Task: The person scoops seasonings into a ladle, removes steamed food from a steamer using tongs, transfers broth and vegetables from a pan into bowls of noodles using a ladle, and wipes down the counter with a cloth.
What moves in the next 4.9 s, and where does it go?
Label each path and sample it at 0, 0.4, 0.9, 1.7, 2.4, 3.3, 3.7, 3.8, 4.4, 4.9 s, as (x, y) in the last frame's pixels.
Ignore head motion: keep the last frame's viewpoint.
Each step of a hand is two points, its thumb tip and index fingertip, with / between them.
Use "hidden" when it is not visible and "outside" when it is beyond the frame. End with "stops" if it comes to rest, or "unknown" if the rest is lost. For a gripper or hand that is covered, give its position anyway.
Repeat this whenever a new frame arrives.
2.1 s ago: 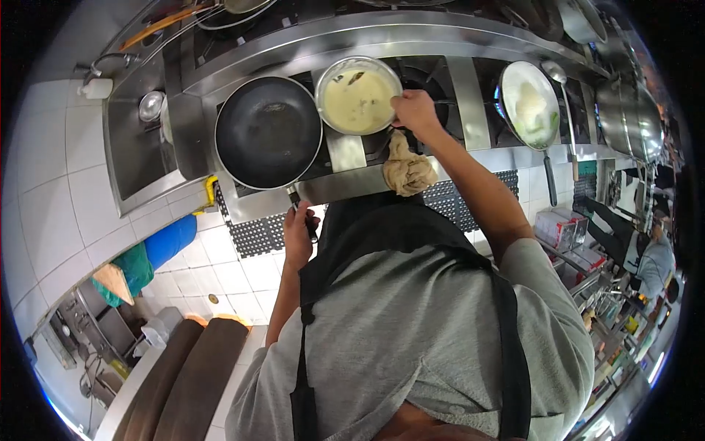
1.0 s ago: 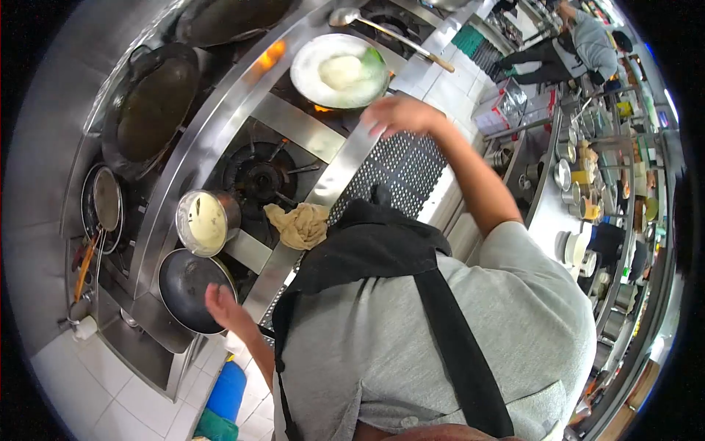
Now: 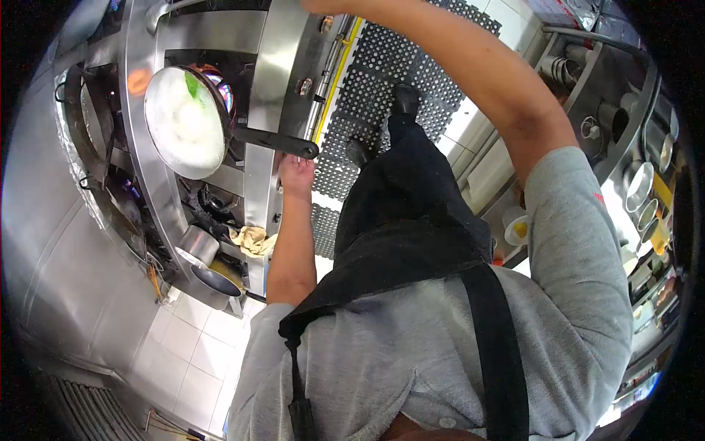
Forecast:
long steel ladle with wooden grip: (182, 6) (282, 8) (332, 17) (288, 36) (183, 137) (376, 351) (340, 321) (335, 318) (262, 303) (263, 290)
left hand: (287, 151)/(292, 146) (285, 145)/(287, 142) (283, 139)/(288, 136) (289, 146)/(297, 145) (303, 246)/(311, 223) (153, 194)/(140, 179) (154, 198)/(153, 179) (134, 279)/(139, 247) (196, 408)/(218, 415) (182, 176)/(178, 166)
right hand: outside (365, 58)/(380, 56) (405, 101)/(417, 105) (404, 135)/(416, 135) (333, 282)/(340, 269) (371, 323)/(373, 322) (361, 322)/(363, 324) (358, 321)/(360, 323) (340, 314)/(344, 315) (337, 317)/(341, 320)

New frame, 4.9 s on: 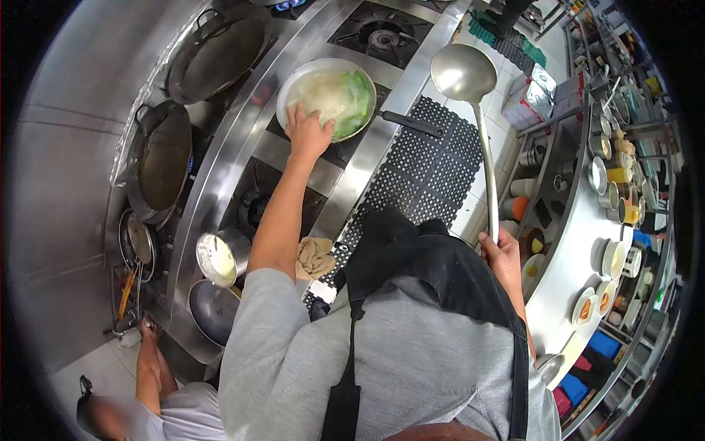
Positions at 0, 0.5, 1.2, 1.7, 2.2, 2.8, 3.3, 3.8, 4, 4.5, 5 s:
long steel ladle with wooden grip: (481, 128) (500, 134) (530, 158) (536, 161) (514, 145) (520, 146) (556, 174) (608, 201) (626, 192) (646, 150) (640, 142)
left hand: (329, 119)/(320, 117) (362, 143)/(414, 157) (487, 276)/(475, 273) (457, 238)/(458, 236) (335, 116)/(317, 102) (487, 131)/(494, 183) (668, 183)/(647, 290) (485, 182)/(473, 176) (521, 155)/(511, 153) (611, 95)/(608, 95) (622, 99)/(620, 99)
right hand: (483, 234)/(484, 242) (489, 233)/(490, 243) (505, 248)/(502, 255) (507, 247)/(503, 254) (497, 240)/(497, 247) (500, 240)/(499, 250) (530, 251)/(526, 256) (581, 260)/(579, 257) (604, 244)/(601, 233) (640, 152)/(635, 154) (634, 135)/(631, 139)

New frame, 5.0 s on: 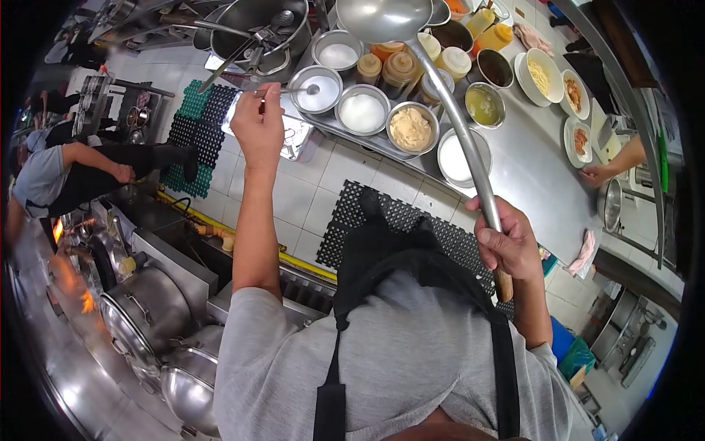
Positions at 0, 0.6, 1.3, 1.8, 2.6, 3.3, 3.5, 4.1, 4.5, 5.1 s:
long steel ladle with wooden grip: (446, 97) (439, 104) (421, 133) (401, 245) (403, 426) (427, 423) (419, 418) (421, 419) (465, 405) (539, 369)
silver pan with black handle: (399, 409) (399, 409) (399, 409) (399, 409) (399, 409) (402, 414) (400, 413) (408, 411) (427, 396) (483, 334)
left hand: (283, 89)/(281, 88) (260, 96)/(266, 96) (277, 74)/(274, 83) (353, 232)/(352, 227) (434, 362)/(429, 360) (432, 405)/(437, 401) (439, 403)/(440, 401) (460, 404)/(460, 404) (489, 392)/(488, 393) (521, 358)/(516, 360)
right hand: (478, 232)/(470, 205) (467, 230)/(463, 205) (474, 257)/(468, 236) (491, 299)/(478, 281) (427, 406)/(416, 407) (447, 417)/(445, 411) (450, 409)/(443, 405) (463, 400)/(451, 401) (503, 384)/(496, 381) (555, 364)/(550, 361)

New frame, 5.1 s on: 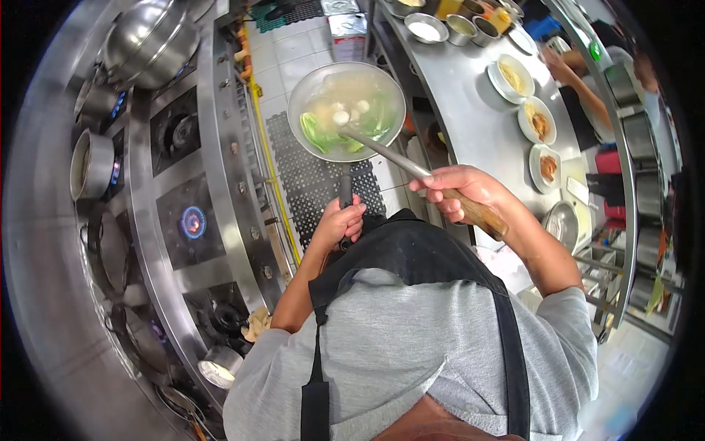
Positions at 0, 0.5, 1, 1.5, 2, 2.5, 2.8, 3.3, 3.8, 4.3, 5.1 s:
long steel ladle with wooden grip: (391, 155) (455, 124) (523, 118) (569, 95) (549, 91) (522, 87) (512, 102) (502, 117) (527, 115) (554, 120) (578, 141)
silver pan with black handle: (346, 111) (417, 77) (488, 72) (510, 66) (489, 55) (483, 42) (484, 44) (484, 60) (497, 70) (519, 73) (521, 74)
left hand: (365, 206)/(355, 206) (369, 166)/(362, 162) (429, 132)/(424, 128) (467, 118)/(460, 115) (449, 104)/(443, 102) (433, 90)/(426, 86) (428, 89)/(421, 85) (424, 95)/(416, 91) (434, 101)/(428, 98) (462, 104)/(458, 101) (470, 106)/(466, 102)
right hand: (426, 179)/(417, 191) (478, 164)/(467, 174) (535, 150)/(519, 155) (583, 125)/(570, 125) (551, 113)/(545, 115) (518, 140)/(524, 138) (517, 155)/(519, 151) (530, 161)/(515, 163) (550, 152)/(533, 158) (571, 158)/(557, 158) (583, 170)/(574, 168)

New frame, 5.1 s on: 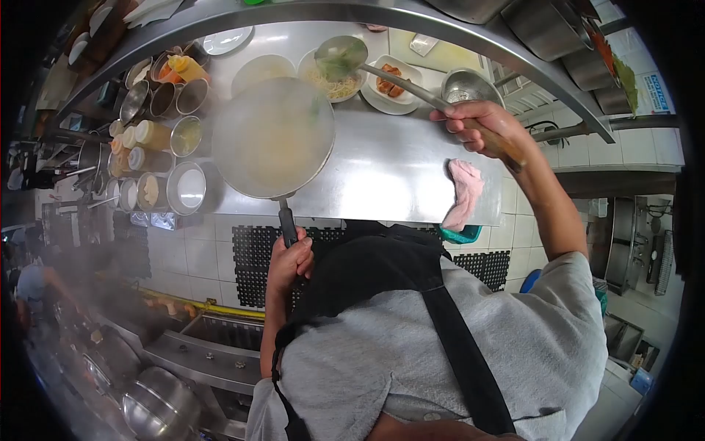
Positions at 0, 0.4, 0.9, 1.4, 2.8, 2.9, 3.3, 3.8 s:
long steel ladle with wooden grip: (402, 83) (385, 101) (388, 120) (396, 157) (309, 226) (308, 229) (318, 223) (299, 171)
silver pan with black handle: (273, 138) (267, 133) (261, 122) (276, 103) (240, 183) (241, 186) (240, 182) (226, 169)
left hand: (308, 238)/(302, 238) (298, 233)/(294, 235) (282, 228)/(280, 229) (281, 217)/(278, 218) (293, 267)/(287, 267) (293, 269)/(287, 270) (291, 268)/(285, 268) (284, 251)/(278, 252)
right hand: (448, 111)/(437, 120) (415, 156)/(413, 154) (416, 184)/(413, 175) (427, 225)/(419, 216) (369, 264)/(362, 265) (367, 266)/(360, 267) (368, 256)/(362, 259) (371, 196)/(362, 207)

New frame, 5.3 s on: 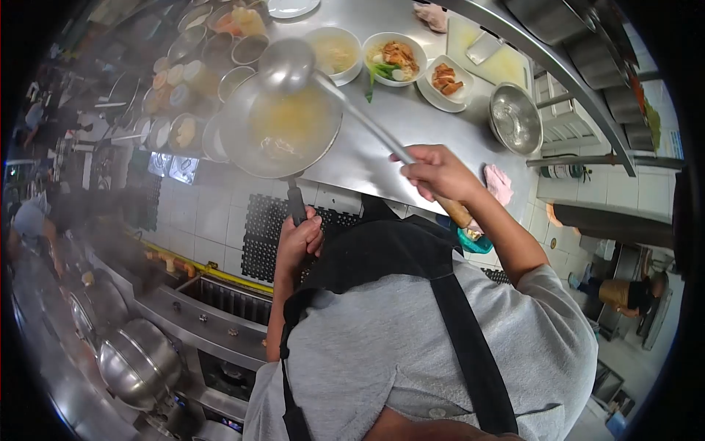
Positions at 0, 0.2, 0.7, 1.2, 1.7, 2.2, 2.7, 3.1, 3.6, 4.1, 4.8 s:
long steel ladle with wooden grip: (352, 109) (340, 129) (333, 139) (333, 139) (315, 139) (337, 116) (343, 154) (364, 128) (380, 73) (375, 72) (360, 105)
silver pan with black handle: (280, 122) (287, 118) (284, 114) (278, 113) (271, 122) (269, 123) (273, 127) (275, 112) (272, 105) (259, 108) (309, 78)
left hand: (319, 217)/(313, 217) (323, 216)/(317, 217) (322, 219)/(316, 220) (319, 221)/(313, 221) (313, 223)/(306, 223) (310, 222)/(303, 221) (316, 219)/(308, 219) (316, 206)/(309, 207) (315, 195)/(307, 196) (302, 197)/(295, 201) (331, 176)/(321, 176)
right hand: (405, 170)/(394, 161) (384, 181)/(373, 178) (380, 104)/(372, 107) (402, 72)/(408, 74) (382, 201)/(360, 190) (402, 199)/(396, 173) (407, 191)/(385, 193) (433, 164)/(404, 168) (444, 98)/(419, 103) (402, 116)/(395, 113) (427, 188)/(421, 153)

